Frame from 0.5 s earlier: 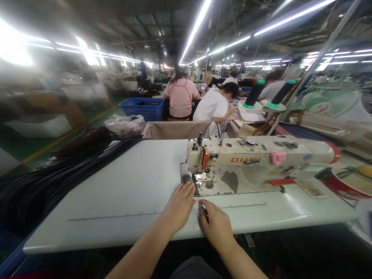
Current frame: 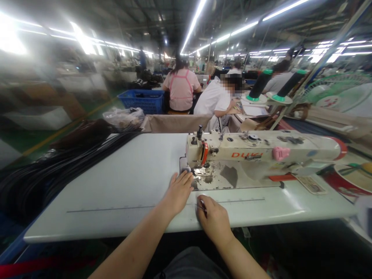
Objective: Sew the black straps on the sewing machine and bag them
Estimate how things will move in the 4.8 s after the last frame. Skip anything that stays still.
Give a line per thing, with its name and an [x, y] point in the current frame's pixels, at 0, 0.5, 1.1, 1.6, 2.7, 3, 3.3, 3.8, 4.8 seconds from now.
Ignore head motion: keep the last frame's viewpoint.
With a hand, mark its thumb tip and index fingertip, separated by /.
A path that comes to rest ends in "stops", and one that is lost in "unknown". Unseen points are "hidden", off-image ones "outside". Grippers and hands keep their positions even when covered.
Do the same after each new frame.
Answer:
black strap: [190, 170] [190, 170] [182, 158] [176, 150] [174, 168] [173, 176] [170, 192] [157, 208] [156, 211]
pink thread snips: [203, 205] [203, 207] [203, 208] [203, 210] [205, 208] [206, 206] [208, 205] [211, 207] [248, 240]
left hand: [190, 186]/[194, 176] [188, 182]/[194, 176] [191, 163]/[195, 162] [188, 169]/[189, 169] [195, 184]/[194, 181] [198, 189]/[194, 182] [193, 194]/[195, 183] [193, 197]/[199, 187] [196, 197]/[198, 191]
right hand: [203, 205]/[198, 199] [204, 206]/[198, 201] [205, 207]/[199, 203] [204, 208]/[199, 203] [205, 207]/[199, 203] [205, 205]/[200, 202] [206, 205]/[201, 202] [207, 206]/[202, 206] [244, 235]/[236, 234]

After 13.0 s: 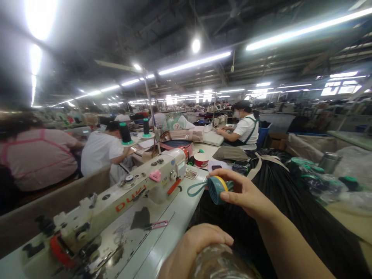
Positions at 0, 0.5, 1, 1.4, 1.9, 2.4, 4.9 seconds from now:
clear bottle with star pattern: [221, 266] [219, 262] [222, 252] [224, 247] [224, 246] [217, 242] [183, 248]
yellow and teal lid with loop: [218, 190] [219, 190] [220, 186] [221, 185] [223, 183] [223, 180] [190, 231]
left hand: [232, 269]/[226, 241] [218, 234]/[225, 224] [232, 241]/[223, 208] [226, 222]/[221, 199] [232, 224]/[216, 192] [237, 228]/[211, 189] [188, 253]/[180, 228]
right hand: [221, 195]/[211, 175] [221, 197]/[212, 176] [224, 195]/[213, 175] [225, 195]/[214, 175] [225, 194]/[213, 174] [228, 187]/[215, 171] [200, 252]/[174, 223]

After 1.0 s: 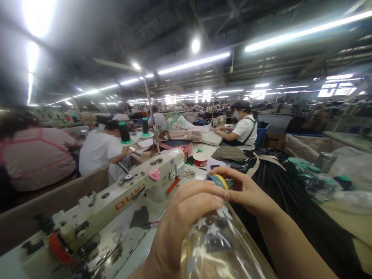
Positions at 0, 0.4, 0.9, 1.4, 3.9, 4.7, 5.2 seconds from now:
clear bottle with star pattern: [220, 244] [221, 240] [221, 239] [215, 235] [182, 246] [184, 234] hidden
yellow and teal lid with loop: [219, 184] [219, 183] [222, 181] [221, 178] [189, 228] [186, 213] [183, 210]
left hand: [229, 234]/[221, 203] [224, 217]/[219, 195] [229, 219]/[214, 188] [234, 222]/[210, 185] [187, 251]/[179, 226] [192, 247]/[183, 225] unknown
right hand: [222, 193]/[212, 174] [223, 193]/[212, 174] [223, 192]/[212, 173] [226, 185]/[214, 170] [199, 248]/[173, 221] [182, 228]/[180, 197] [185, 229]/[177, 187]

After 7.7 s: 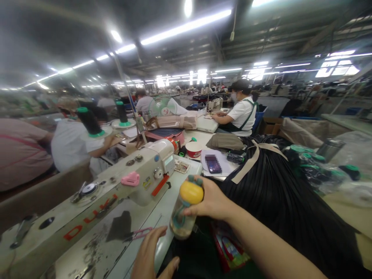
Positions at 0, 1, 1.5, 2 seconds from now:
clear bottle with star pattern: [183, 219] [194, 148] stops
yellow and teal lid with loop: [192, 191] [194, 140] stops
right hand: [184, 217]/[186, 187] [192, 141]/[197, 139] [187, 172]/[188, 174] [170, 222]/[161, 220]

